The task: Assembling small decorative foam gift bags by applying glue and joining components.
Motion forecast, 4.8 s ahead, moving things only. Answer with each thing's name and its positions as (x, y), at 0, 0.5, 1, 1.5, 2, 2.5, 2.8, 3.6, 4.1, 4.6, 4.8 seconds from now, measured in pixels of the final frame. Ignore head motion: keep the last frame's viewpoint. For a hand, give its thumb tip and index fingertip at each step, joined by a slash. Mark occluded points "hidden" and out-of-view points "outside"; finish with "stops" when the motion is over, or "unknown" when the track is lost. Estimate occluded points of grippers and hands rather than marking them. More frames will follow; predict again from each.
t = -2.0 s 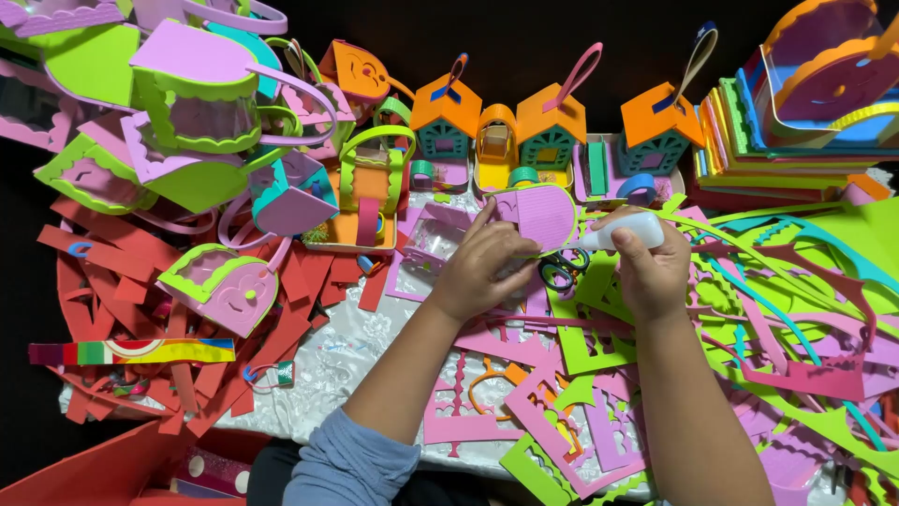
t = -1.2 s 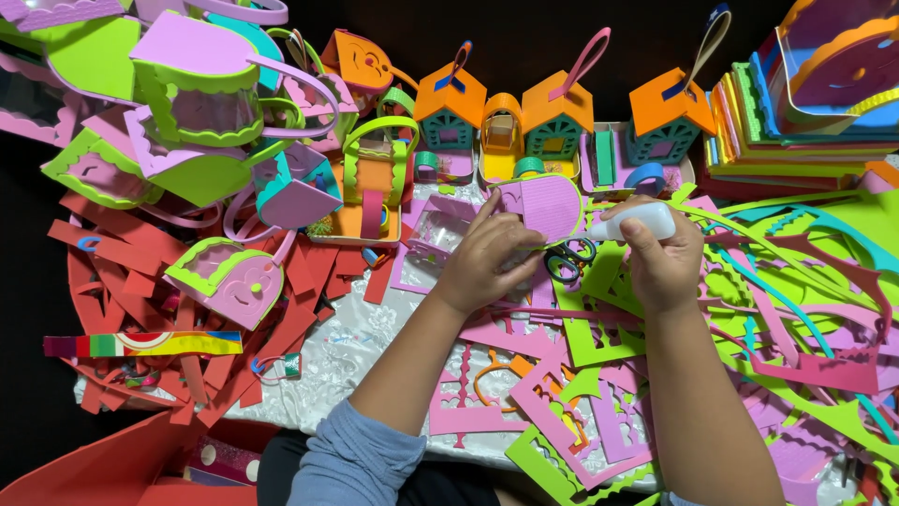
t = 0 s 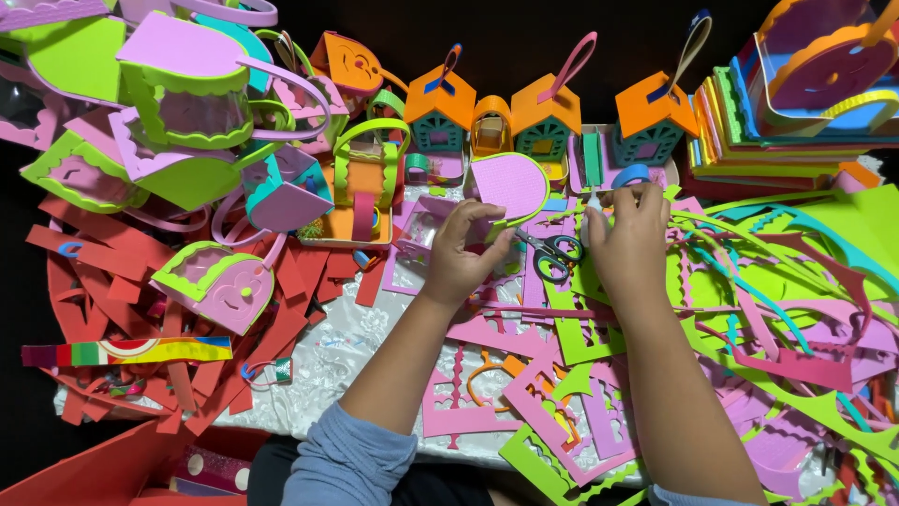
pink arched foam bag with green trim, no handle: (508, 190) (533, 209) (536, 211) (539, 211) (542, 215) stops
left hand: (514, 232)/(503, 214) (530, 250)/(525, 230) (532, 256)/(527, 235) (530, 253)/(526, 236) (529, 254)/(525, 241) (526, 253)/(523, 242) (527, 254)/(524, 243) (532, 261)/(526, 243) (531, 257)/(529, 241) (526, 256)/(521, 242) (524, 260)/(518, 244)
right hand: (593, 212)/(609, 207) (539, 259)/(562, 196) (541, 253)/(559, 207) (536, 252)/(557, 203) (534, 256)/(563, 204) (536, 255)/(568, 200) (535, 254)/(567, 201) (539, 255)/(589, 197) (539, 256)/(592, 194) (539, 264)/(596, 191) (542, 265)/(599, 185)

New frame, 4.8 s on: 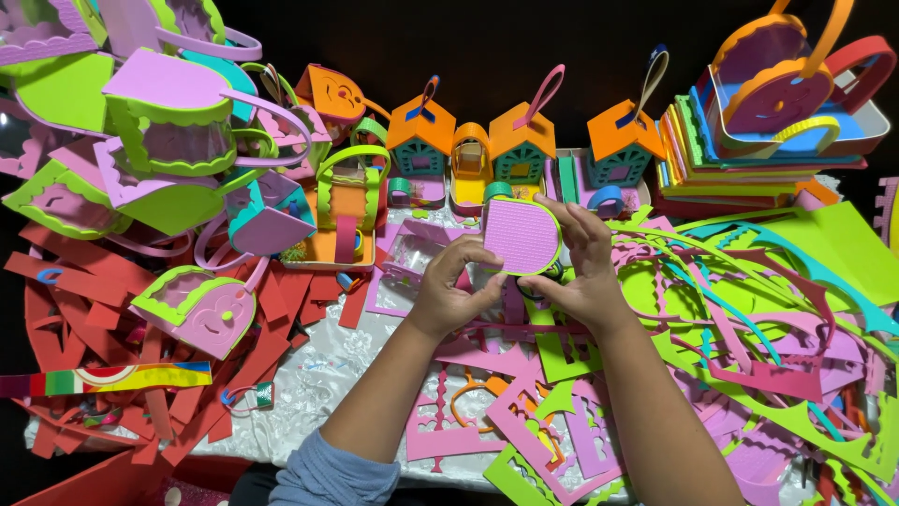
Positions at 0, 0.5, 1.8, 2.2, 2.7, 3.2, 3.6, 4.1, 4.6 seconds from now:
left hand: (503, 277)/(497, 262) (504, 277)/(499, 265) (506, 275)/(500, 265) (508, 280)/(494, 240) (511, 274)/(498, 266) (509, 277)/(485, 243) (506, 271)/(489, 253) (505, 269)/(490, 259) (504, 266)/(490, 262)

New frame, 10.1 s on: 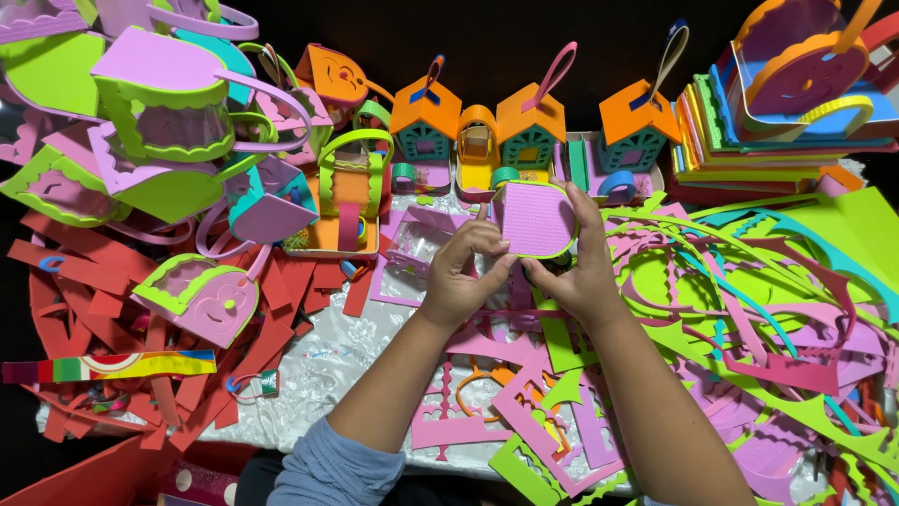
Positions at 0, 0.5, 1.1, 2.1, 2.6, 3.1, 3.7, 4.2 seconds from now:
left hand: (515, 255)/(504, 251) (515, 257)/(504, 256) (508, 250)/(500, 243) (507, 250)/(499, 244) (508, 251)/(499, 248) (511, 251)/(499, 249) (509, 252)/(501, 242) (514, 257)/(496, 234)
right hand: (522, 257)/(570, 184) (524, 258)/(570, 185) (521, 260)/(577, 184) (519, 258)/(577, 182) (519, 258)/(576, 181) (519, 258)/(577, 181) (522, 260)/(582, 181) (527, 259)/(590, 179)

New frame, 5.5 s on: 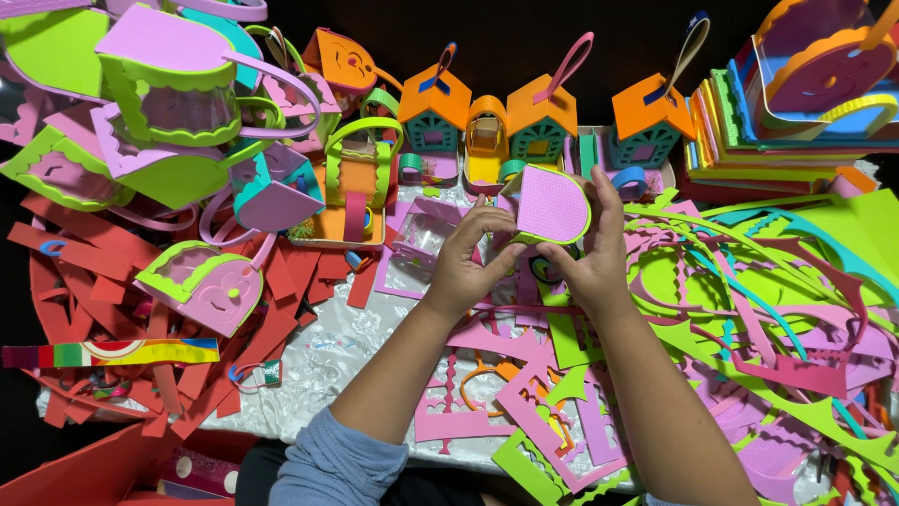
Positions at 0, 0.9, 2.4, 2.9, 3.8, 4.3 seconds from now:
white glue bottle: hidden (590, 221) (635, 199) (633, 210) (620, 215) (620, 218)
pink arched foam bag with green trim, no handle: (549, 207) (510, 221) (525, 235) (520, 262) stops
left hand: (523, 246)/(515, 231) (484, 218)/(485, 193) (511, 238)/(517, 218) (508, 236)/(520, 229) stops
right hand: (540, 247)/(602, 170) (574, 224)/(591, 204) (631, 199)/(619, 183) (627, 206)/(615, 203) (610, 209)/(599, 213) (609, 213)/(600, 215)

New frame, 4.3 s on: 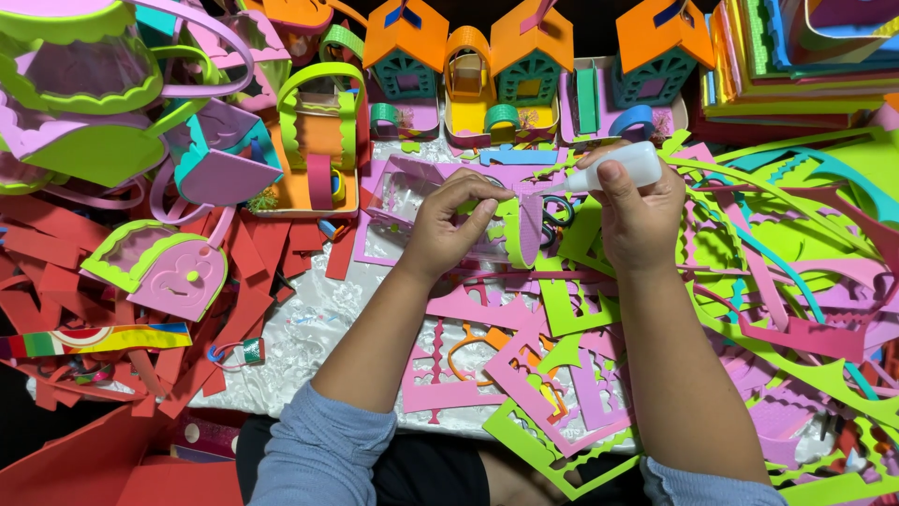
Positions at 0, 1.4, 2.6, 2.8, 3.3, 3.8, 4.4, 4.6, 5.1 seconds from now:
white glue bottle: (621, 169) (620, 168) (619, 170) (618, 169) (620, 174) (571, 178) hidden hidden hidden
left hand: (495, 199)/(510, 192) (497, 202)/(511, 195) (497, 202)/(513, 197) (497, 202)/(513, 198) (497, 202)/(513, 197) (481, 187)/(495, 177) (502, 214)/(502, 187) (502, 217)/(500, 190) (505, 220)/(503, 200)
right hand: (608, 164)/(598, 166) (609, 164)/(596, 167) (603, 165)/(593, 169) (603, 165)/(593, 168) (603, 168)/(590, 174) (572, 170)/(595, 162) (536, 191)/(522, 194) (525, 207)/(521, 215) (521, 212)/(519, 222)

